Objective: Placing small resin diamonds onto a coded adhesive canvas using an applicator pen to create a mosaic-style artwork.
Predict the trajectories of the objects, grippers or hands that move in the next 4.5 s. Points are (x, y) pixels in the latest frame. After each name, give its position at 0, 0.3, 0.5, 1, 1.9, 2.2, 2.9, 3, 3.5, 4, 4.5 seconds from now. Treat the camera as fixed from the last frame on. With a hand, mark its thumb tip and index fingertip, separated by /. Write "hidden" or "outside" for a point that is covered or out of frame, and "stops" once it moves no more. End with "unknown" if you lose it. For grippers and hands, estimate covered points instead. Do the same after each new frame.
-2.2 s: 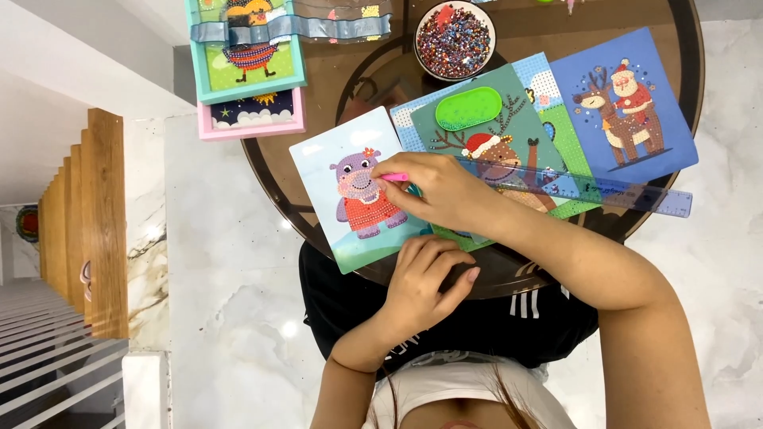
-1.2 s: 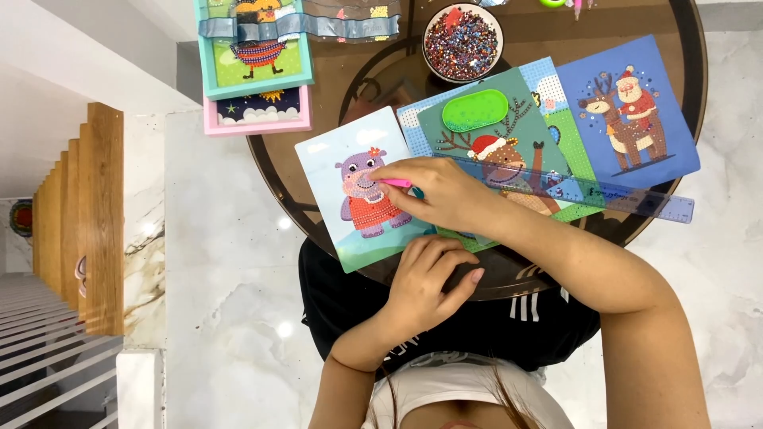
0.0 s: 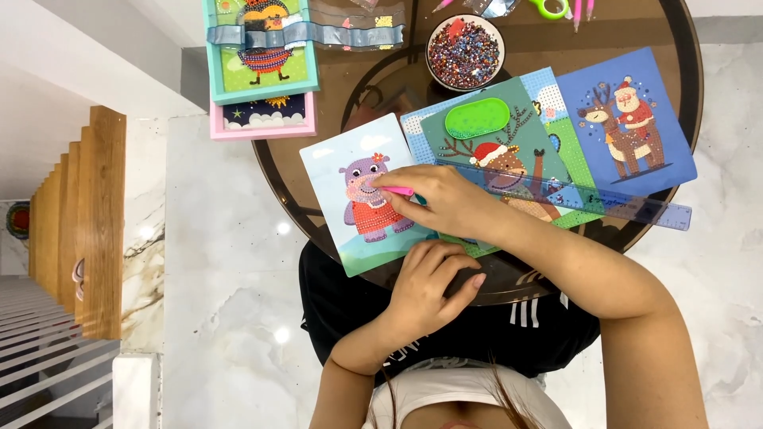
pink applicator pen: (398, 189) (400, 189) (416, 172) (524, 128) (479, 164) (477, 163) (476, 165) (476, 165) (500, 143) (507, 127) (499, 130)
left hand: (483, 278)/(478, 266) (481, 278)/(478, 266) (476, 280)/(475, 271) (323, 200)/(331, 184) (339, 195)/(356, 178) stops
right hand: (393, 194)/(380, 190) (395, 193)/(379, 187) (407, 177)/(390, 165) (506, 121)/(488, 112) (464, 160)/(456, 156) (462, 160)/(453, 155) (460, 160)/(452, 158) (461, 161)/(452, 158) (481, 137)/(471, 134) (489, 118)/(478, 117) (479, 121)/(470, 119)

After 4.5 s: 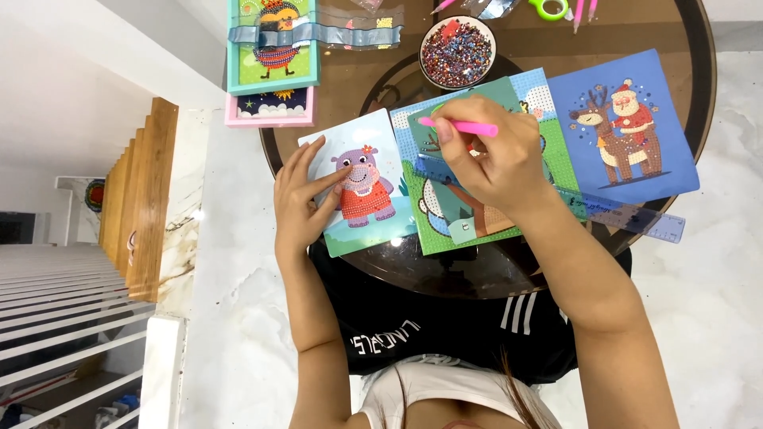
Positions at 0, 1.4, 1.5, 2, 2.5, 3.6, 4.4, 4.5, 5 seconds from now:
pink applicator pen: (458, 125) (457, 126) (455, 126) (453, 127) (452, 126) (516, 64) (431, 35) (432, 34) (432, 41)
left hand: (341, 185)/(352, 171) (341, 184)/(346, 166) (341, 184)/(346, 166) (341, 184)/(345, 164) (342, 183)/(345, 163) (461, 82)/(465, 37) (443, 57)/(445, 41) (444, 60)/(447, 34) (444, 65)/(448, 45)
right hand: (438, 116)/(432, 115) (436, 117)/(429, 117) (436, 117)/(429, 118) (434, 118)/(429, 122) (432, 119)/(430, 123) (501, 67)/(505, 57) (503, 111)/(491, 92) (505, 116)/(491, 91) (500, 122)/(492, 95)

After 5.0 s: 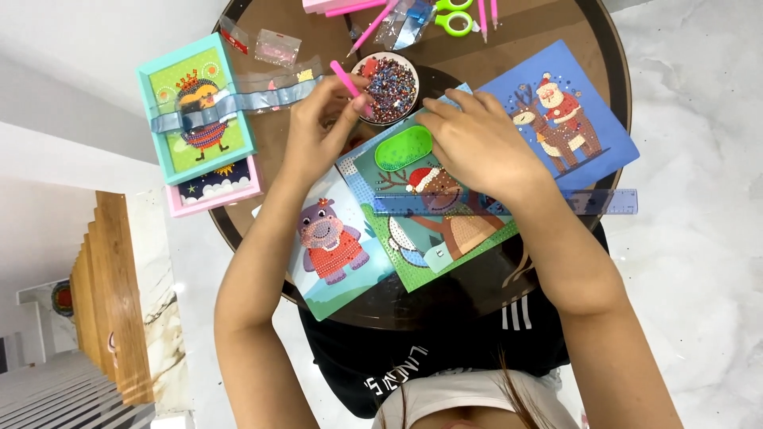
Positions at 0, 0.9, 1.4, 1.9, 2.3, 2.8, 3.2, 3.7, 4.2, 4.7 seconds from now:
pink applicator pen: (349, 86) (359, 94) (363, 93) (366, 102) (367, 102) (365, 101) (365, 101) (367, 102) (363, 97) (349, 130)
left hand: (368, 104)/(366, 85) (370, 102)/(377, 97) (370, 103)/(378, 98) (375, 108)/(385, 99) (373, 107)/(386, 98) (371, 106)/(384, 97) (372, 107)/(384, 99) (372, 109)/(385, 100) (365, 103)/(376, 93) (358, 140)/(366, 131)
right hand: (438, 141)/(425, 116) (435, 146)/(429, 129) (444, 145)/(429, 127) (445, 144)/(429, 123) (445, 143)/(428, 124) (443, 147)/(427, 125) (442, 147)/(426, 129) (443, 147)/(426, 130) (441, 148)/(425, 132) (430, 157)/(423, 136)

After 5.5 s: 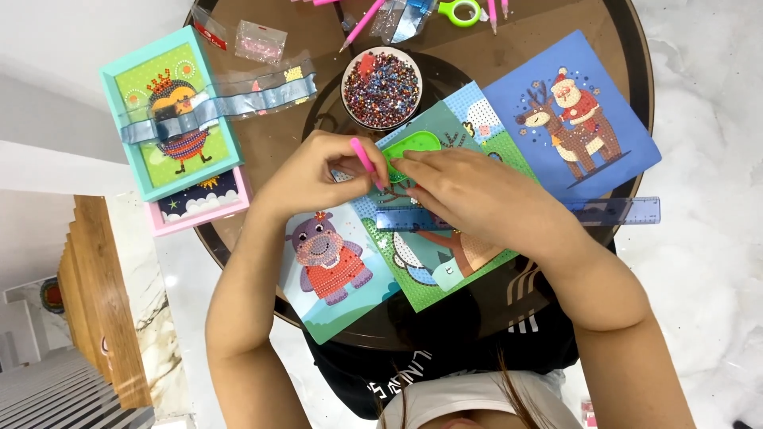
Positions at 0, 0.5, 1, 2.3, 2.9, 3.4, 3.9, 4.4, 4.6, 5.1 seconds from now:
pink applicator pen: (367, 163) (376, 164) (397, 171) (600, 163) (577, 161) (566, 164) stops
left hand: (373, 180)/(387, 175) (385, 181)/(397, 171) (406, 205)/(404, 182) (452, 308)/(456, 276) (437, 303)/(444, 277) (439, 305)/(440, 282) (441, 308)/(442, 283) stops
right hand: (418, 193)/(401, 165) (399, 185)/(388, 146) (396, 190)/(379, 169) (603, 166)/(602, 154) (577, 163)/(571, 156) (563, 166)/(553, 167) stops

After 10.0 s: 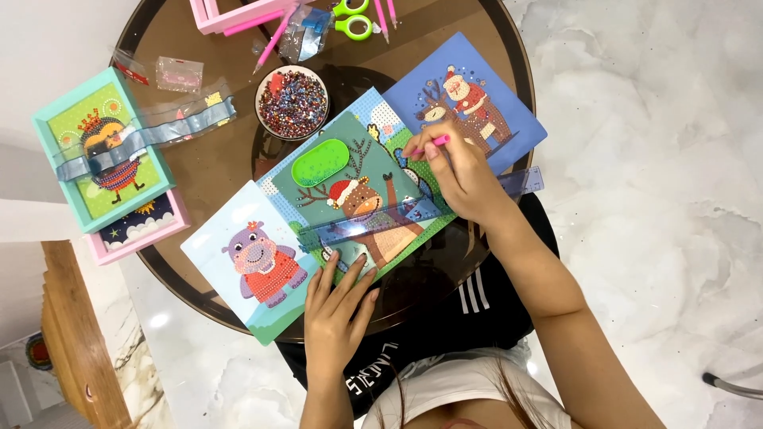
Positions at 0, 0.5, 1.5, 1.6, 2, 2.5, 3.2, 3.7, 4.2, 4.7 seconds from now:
pink applicator pen: (433, 144) (435, 147) (553, 207) (544, 206) (522, 198) (546, 217) (560, 245) (564, 254) (583, 274) (598, 261)
transparent blue ruler: (420, 209) (420, 209) (434, 227) (433, 228) (420, 220) (421, 213) (467, 176) (469, 179) (479, 186) (520, 157)
right hand: (429, 147)/(420, 147) (426, 151)/(419, 151) (512, 226)/(533, 189) (505, 227)/(523, 188) (500, 214)/(501, 187) (512, 220)/(518, 196) (530, 226)/(543, 212) (531, 234)/(542, 222) (545, 236)/(559, 225) (571, 217)/(588, 207)

